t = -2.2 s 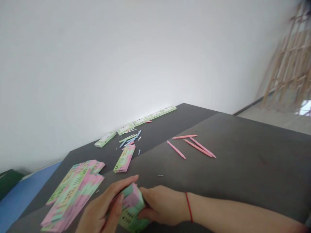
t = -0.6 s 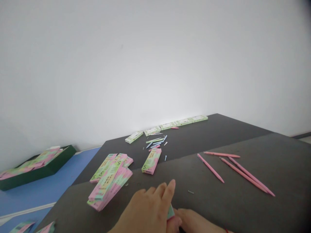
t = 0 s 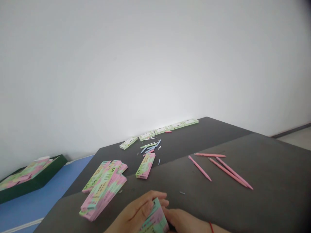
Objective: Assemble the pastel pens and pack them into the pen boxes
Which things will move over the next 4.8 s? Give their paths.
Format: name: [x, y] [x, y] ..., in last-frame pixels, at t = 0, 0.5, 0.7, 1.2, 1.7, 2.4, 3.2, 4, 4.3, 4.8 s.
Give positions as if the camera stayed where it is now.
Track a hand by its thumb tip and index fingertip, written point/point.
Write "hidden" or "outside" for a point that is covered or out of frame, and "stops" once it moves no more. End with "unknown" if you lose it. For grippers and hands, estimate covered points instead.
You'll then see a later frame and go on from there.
pink and green pen box: [155, 220] [137, 215] [130, 213] [115, 208] stops
pink pen: [200, 168] [200, 168] [200, 168] [200, 168] [202, 170] [198, 208] [188, 204] [193, 204] stops
salmon pink pen with clear clip: [227, 172] [227, 172] [227, 172] [220, 171] [213, 169] [198, 186] [196, 184] stops
pink pen: [234, 173] [234, 173] [234, 173] [225, 168] [216, 165] [229, 173] [216, 176] [197, 185] stops
salmon pink pen with clear clip: [210, 155] [210, 155] [210, 155] [210, 155] [210, 155] [210, 155] [210, 155] [209, 154] [211, 159] [191, 178]
right hand: outside/[155, 228] outside/[155, 223] outside/[152, 219] [208, 161]/[207, 163] [221, 172]/[219, 174] [205, 188]/[205, 188] [226, 180]/[228, 183] [219, 163]/[213, 161] [217, 158]/[216, 159] [199, 178]/[202, 182]

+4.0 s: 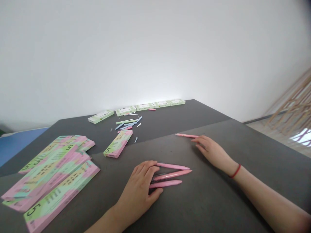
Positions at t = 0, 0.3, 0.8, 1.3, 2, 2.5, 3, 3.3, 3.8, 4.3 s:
pink and green pen box: hidden hidden hidden hidden outside outside [86, 231] [113, 203] outside hidden
pink pen: [164, 184] [164, 185] [164, 184] [165, 185] [160, 173] [158, 183] [141, 176] hidden hidden hidden
salmon pink pen with clear clip: [173, 175] [173, 175] [173, 175] [168, 182] hidden hidden hidden hidden hidden hidden
salmon pink pen with clear clip: [190, 136] [189, 141] [167, 159] [170, 163] hidden hidden hidden hidden hidden hidden
left hand: [157, 189]/[161, 172] [157, 189]/[160, 173] [156, 187]/[159, 167] [157, 187]/[158, 164] outside outside [97, 215]/[99, 182] [122, 206]/[116, 180] outside/[156, 204] [127, 179]/[135, 180]
right hand: [196, 145]/[191, 143] [195, 140]/[194, 141] [175, 159]/[177, 162] [176, 175]/[171, 158] [171, 171]/[166, 172] [166, 182]/[164, 182] [146, 168]/[144, 170] [147, 136]/[146, 138] [135, 182]/[138, 177] [145, 166]/[148, 169]

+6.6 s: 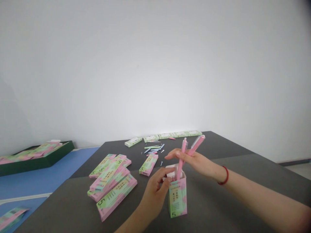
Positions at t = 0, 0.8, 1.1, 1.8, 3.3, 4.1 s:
left hand: [172, 178]/[179, 172] [173, 184]/[177, 172] [174, 187]/[179, 172] [171, 183]/[168, 174] [171, 184]/[172, 182] [170, 183]/[172, 176]
right hand: [177, 153]/[167, 160] [177, 142]/[171, 153] [171, 166]/[165, 159] [181, 168]/[173, 168] [182, 170]/[177, 173] [181, 176]/[174, 173]

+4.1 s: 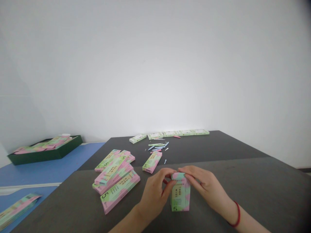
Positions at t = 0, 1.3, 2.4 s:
left hand: [174, 182]/[176, 175] [174, 185]/[179, 183] [115, 175]/[113, 168]
right hand: [186, 176]/[178, 173] [186, 184]/[179, 176] [187, 167]/[181, 162]

